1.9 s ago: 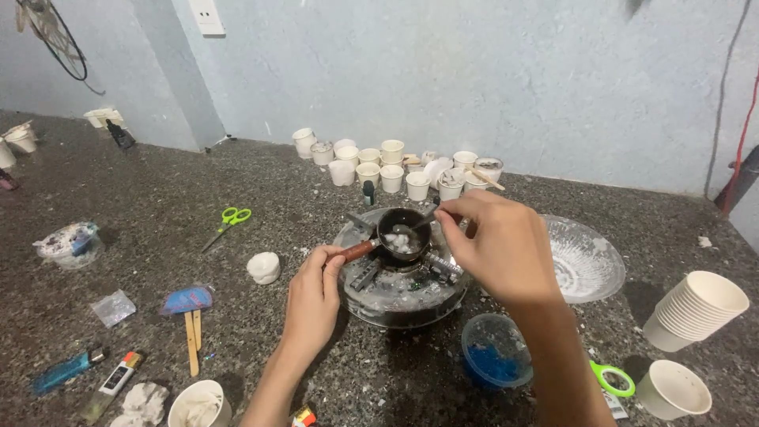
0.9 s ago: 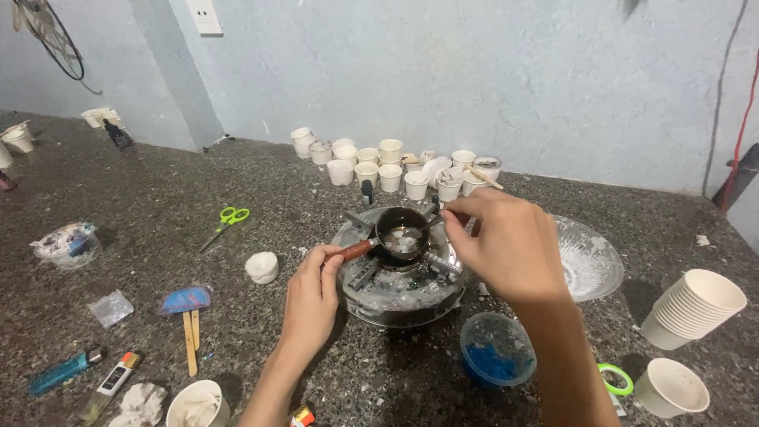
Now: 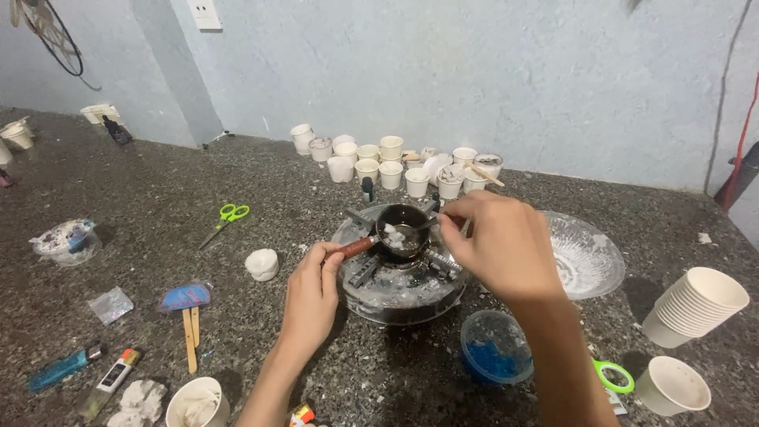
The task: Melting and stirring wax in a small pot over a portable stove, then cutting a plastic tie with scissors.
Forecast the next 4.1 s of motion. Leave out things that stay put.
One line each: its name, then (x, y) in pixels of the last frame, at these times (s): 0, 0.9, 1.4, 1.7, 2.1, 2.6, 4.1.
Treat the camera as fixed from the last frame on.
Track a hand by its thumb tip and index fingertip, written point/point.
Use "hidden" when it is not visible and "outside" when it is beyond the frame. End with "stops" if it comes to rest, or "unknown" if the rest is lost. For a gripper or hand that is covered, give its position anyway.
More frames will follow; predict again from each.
right hand: (444, 217)/(442, 222) (445, 218)/(443, 218) (434, 223)/(433, 221) (433, 223)/(428, 222) (424, 230)/(422, 229) (434, 220)/(430, 219) (442, 236)/(439, 243)

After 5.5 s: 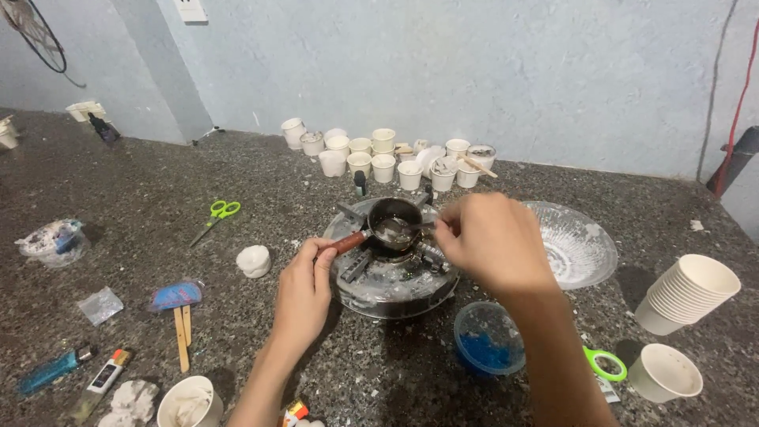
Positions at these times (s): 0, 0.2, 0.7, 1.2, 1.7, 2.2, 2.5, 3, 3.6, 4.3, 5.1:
metal spoon: (421, 225) (426, 231) (414, 215) (422, 209) (421, 221) (407, 220) (408, 220) (425, 207) (425, 215) (419, 233) (414, 244)
left hand: (330, 249)/(337, 251) (331, 250)/(337, 252) (332, 250)/(338, 253) (332, 251)/(339, 251) (325, 247)/(332, 247) (330, 248)/(337, 247) (331, 248)/(338, 247) (330, 249)/(337, 249) (331, 249)/(337, 251) (330, 252)/(339, 266) (334, 253)/(340, 267)
right hand: (447, 236)/(445, 248) (450, 240)/(451, 253) (442, 224)/(436, 236) (458, 208)/(448, 208) (445, 224)/(443, 232) (432, 229)/(431, 249) (433, 226)/(430, 234) (447, 207)/(444, 209) (447, 208)/(444, 210) (437, 228)/(434, 234) (433, 250)/(435, 258)

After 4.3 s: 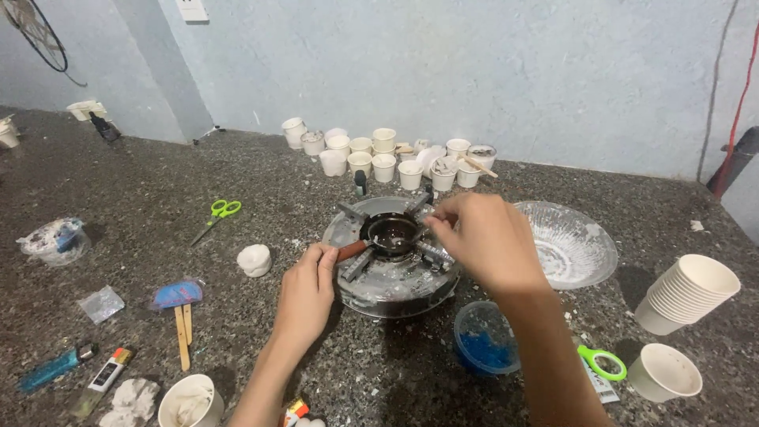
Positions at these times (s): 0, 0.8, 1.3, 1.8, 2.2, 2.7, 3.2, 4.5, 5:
small black pot with wooden handle: (390, 235) (391, 236) (391, 232) (383, 226) (381, 221) (381, 224) (381, 226) (371, 219) (368, 211)
metal spoon: (419, 232) (413, 243) (418, 235) (411, 228) (405, 223) stops
green-handled scissors: (600, 362) (600, 362) (600, 362) (600, 362) (600, 362) (600, 362) (600, 362) (600, 362) (567, 366)
left hand: (330, 251)/(338, 265) (333, 252)/(339, 266) (334, 253)/(340, 258) (322, 248)/(329, 249) (318, 246)/(328, 249) (318, 255)/(330, 251) (314, 256)/(328, 242) (305, 246)/(315, 228) (298, 242)/(309, 223)
right hand: (436, 227)/(433, 233) (433, 249)/(434, 257) (439, 240)/(435, 253) (439, 237)/(436, 240) (430, 232)/(433, 238) (499, 195)/(501, 207) (548, 195)/(546, 199) (575, 391)/(604, 364) (572, 384)/(597, 384)

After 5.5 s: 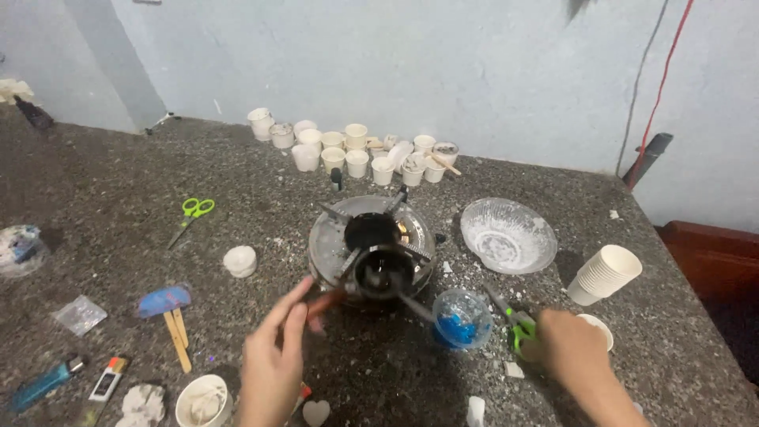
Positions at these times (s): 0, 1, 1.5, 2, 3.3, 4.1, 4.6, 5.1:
small black pot with wooden handle: (382, 274) outside stops
green-handled scissors: (515, 320) (526, 314) (522, 332) (519, 346) (487, 348) (481, 350) (474, 357) (475, 353)
left hand: (299, 310)/(307, 278) (341, 381)/(337, 353) (423, 313)/(424, 321) (431, 312)/(428, 328) (437, 310)/(434, 327) (436, 310)/(429, 324) (430, 318)/(428, 319) (426, 314)/(422, 316)
right hand: (534, 348)/(550, 346) (542, 341)/(550, 336) (551, 358)/(567, 360) (546, 372)/(575, 364) (504, 360)/(520, 365) (499, 360)/(505, 374) (486, 373)/(504, 386) (489, 379)/(514, 383)

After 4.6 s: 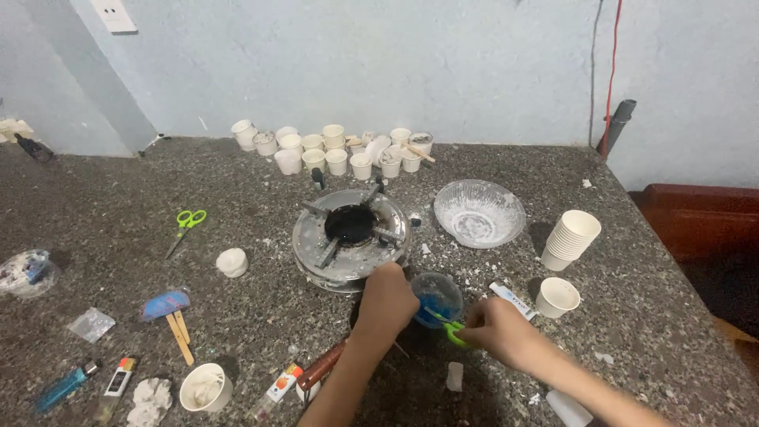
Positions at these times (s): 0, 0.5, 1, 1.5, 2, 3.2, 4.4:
green-handled scissors: (449, 326) (450, 322) (475, 326) (471, 314) (464, 313) (475, 335) (480, 317)
left hand: (405, 294)/(401, 294) (401, 291)/(397, 292) (410, 289)/(402, 310) (409, 295)/(408, 312) (411, 297)/(408, 315) (419, 300)/(413, 321) (410, 303)/(409, 321)
right hand: (454, 335)/(469, 345) (457, 341)/(477, 341) (477, 340)/(505, 336) (479, 328)/(500, 320) (469, 317)/(482, 317) (484, 332)/(510, 344) (487, 337)/(506, 332)

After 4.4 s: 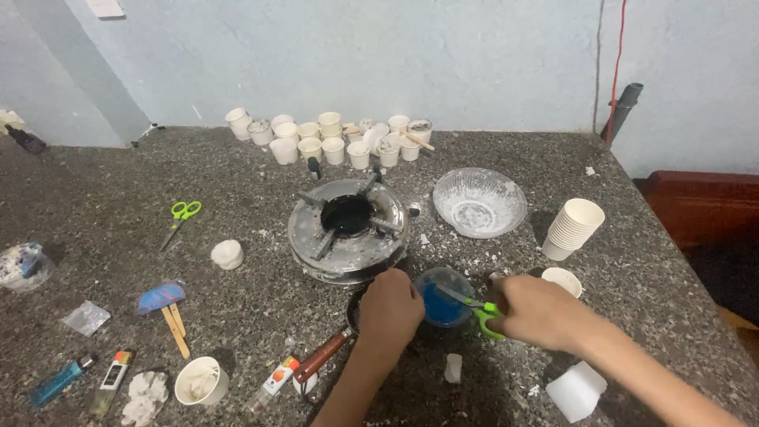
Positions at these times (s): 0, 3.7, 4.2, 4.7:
green-handled scissors: (479, 308) hidden hidden (355, 284)

